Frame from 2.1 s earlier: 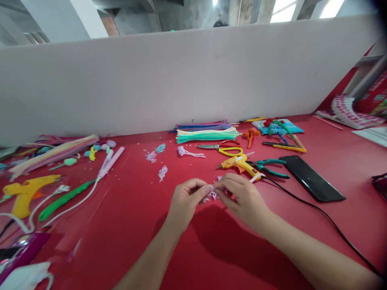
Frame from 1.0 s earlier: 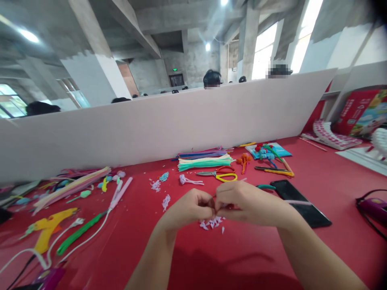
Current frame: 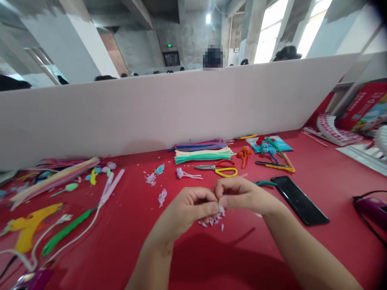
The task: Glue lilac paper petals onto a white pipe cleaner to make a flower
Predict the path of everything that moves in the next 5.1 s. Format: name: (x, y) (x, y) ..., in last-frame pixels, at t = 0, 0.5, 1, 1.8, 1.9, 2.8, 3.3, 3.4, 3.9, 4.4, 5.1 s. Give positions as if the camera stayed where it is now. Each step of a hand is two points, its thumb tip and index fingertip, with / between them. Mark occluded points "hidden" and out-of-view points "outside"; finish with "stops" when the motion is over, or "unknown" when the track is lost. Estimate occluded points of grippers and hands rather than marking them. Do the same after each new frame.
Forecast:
pale lilac pipe cleaner with coiled tip: (221, 209) (215, 198) (206, 177) (216, 188) (212, 179) (215, 192) (206, 180) (206, 183) (207, 178) (212, 192) (207, 186)
left hand: (220, 206)/(218, 214) (215, 199)/(214, 206) (205, 176)/(205, 180) (216, 190)/(213, 191) (211, 181)/(209, 182) (214, 194)/(213, 194) (202, 182)/(205, 185) (204, 185)/(207, 190) (204, 179)/(203, 180) (207, 192)/(208, 196) (204, 188)/(207, 196)
right hand: (219, 204)/(224, 204) (214, 194)/(220, 201) (210, 183)/(208, 187) (215, 182)/(218, 193) (212, 177)/(215, 189) (215, 182)/(217, 193) (213, 190)/(211, 193) (215, 190)/(215, 195) (211, 182)/(213, 190) (218, 186)/(217, 190) (217, 188)/(218, 195)

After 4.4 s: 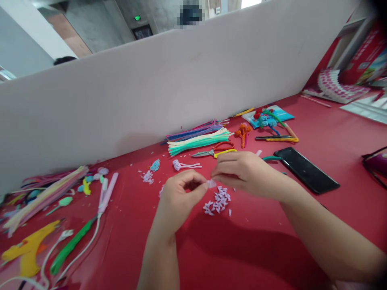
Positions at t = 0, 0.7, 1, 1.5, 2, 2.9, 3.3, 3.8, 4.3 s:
pale lilac pipe cleaner with coiled tip: (211, 184) (206, 177) (212, 175) (203, 167) (214, 174) (202, 174) (205, 175) (204, 176) (207, 179)
left hand: (206, 185)/(208, 189) (202, 180)/(207, 188) (207, 177)/(211, 180) (202, 168)/(200, 167) (210, 178)/(213, 178) (197, 174)/(198, 173) (201, 174)/(200, 173) (204, 173)/(201, 174) (211, 177)/(207, 175)
right hand: (218, 177)/(217, 181) (217, 178)/(219, 185) (214, 169)/(213, 176) (212, 166)/(208, 172) (212, 162)/(210, 149) (217, 168)/(205, 172) (216, 170)/(204, 174) (212, 179)/(199, 175) (214, 181)/(208, 183)

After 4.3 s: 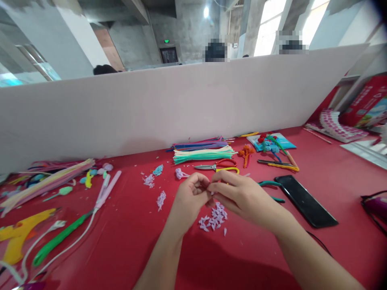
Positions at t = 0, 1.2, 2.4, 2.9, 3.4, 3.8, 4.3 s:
pale lilac pipe cleaner with coiled tip: (211, 191) (223, 196) (194, 177) (192, 184) (197, 181) (193, 181) (199, 189)
left hand: (215, 190)/(211, 187) (213, 189)/(212, 187) (191, 176)/(193, 172) (191, 175)/(193, 179) (198, 176)/(201, 176) (194, 175)/(195, 178) (197, 180)/(200, 183)
right hand: (218, 194)/(211, 195) (223, 191)/(214, 188) (211, 190)/(210, 194) (196, 211)/(189, 221) unknown

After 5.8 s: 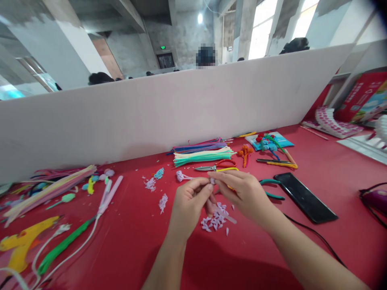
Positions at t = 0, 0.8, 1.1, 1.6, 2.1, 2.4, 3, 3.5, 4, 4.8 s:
pale lilac pipe cleaner with coiled tip: (214, 192) (204, 220) (204, 219) (203, 219) (202, 216) (201, 217) (216, 209) (213, 214) (212, 203) (204, 201)
left hand: (212, 185)/(216, 186) (214, 195)/(209, 203) (213, 192)/(210, 201) (215, 194)/(214, 201) (210, 188)/(210, 195) (211, 189)/(212, 197) (214, 186)/(214, 196) (216, 188)/(218, 195) (220, 191)/(220, 188) (203, 197)/(204, 196)
right hand: (219, 184)/(208, 178) (217, 199)/(218, 201) (216, 195)/(215, 197) (220, 199)/(221, 199) (216, 193)/(213, 190) (217, 192)/(216, 194) (219, 189)/(214, 183) (222, 186)/(217, 185) (225, 180)/(225, 188) (211, 217)/(211, 223)

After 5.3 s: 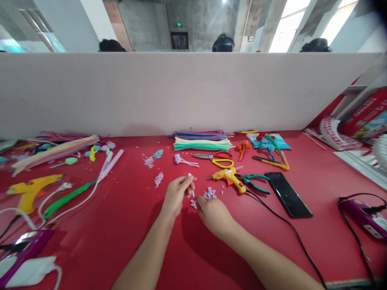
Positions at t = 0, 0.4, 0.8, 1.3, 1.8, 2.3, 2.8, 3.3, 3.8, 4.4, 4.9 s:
pale lilac pipe cleaner with coiled tip: (192, 186) (191, 188) (186, 189) (185, 198) (183, 198) (190, 185) stops
small yellow glue gun with black cord: (229, 176) (229, 176) (229, 176) (227, 174) (221, 174) (221, 180) (220, 183) (219, 184) (219, 183) (219, 183) (224, 176)
left hand: (193, 176)/(196, 180) (193, 177)/(193, 181) (187, 174)/(191, 177) (193, 184)/(198, 184) (191, 184)/(194, 188) (193, 185)/(192, 186) (192, 185)/(191, 188) (191, 186)/(191, 190) stops
right hand: (200, 205)/(198, 205) (201, 209)/(197, 208) (222, 180)/(224, 180) (229, 177)/(233, 179) (223, 182)/(223, 180) (218, 196)/(214, 190) (215, 189)/(213, 195) (214, 189)/(213, 197) (214, 189)/(215, 197) (213, 189)/(213, 196) unknown

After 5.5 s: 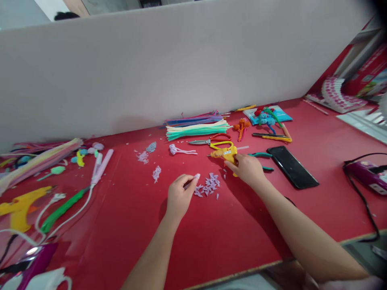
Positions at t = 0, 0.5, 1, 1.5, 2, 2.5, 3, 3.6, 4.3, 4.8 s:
pale lilac pipe cleaner with coiled tip: (197, 177) (200, 178) (204, 183) (206, 184) (206, 184) (206, 183) (206, 184) stops
small lilac petal: (224, 176) (225, 176) (211, 174) (209, 179) (209, 180) (209, 180) stops
left hand: (198, 179)/(198, 184) (200, 180)/(200, 182) (204, 184)/(205, 183) (205, 187)/(207, 186) stops
right hand: (229, 161)/(235, 163) (225, 168)/(225, 171) (213, 180)/(211, 174) (212, 183)/(211, 177) (212, 182)/(213, 184) (212, 182)/(212, 184) (212, 181)/(212, 183) (215, 186)/(214, 187) (214, 187)/(214, 187) (213, 188)/(213, 187)

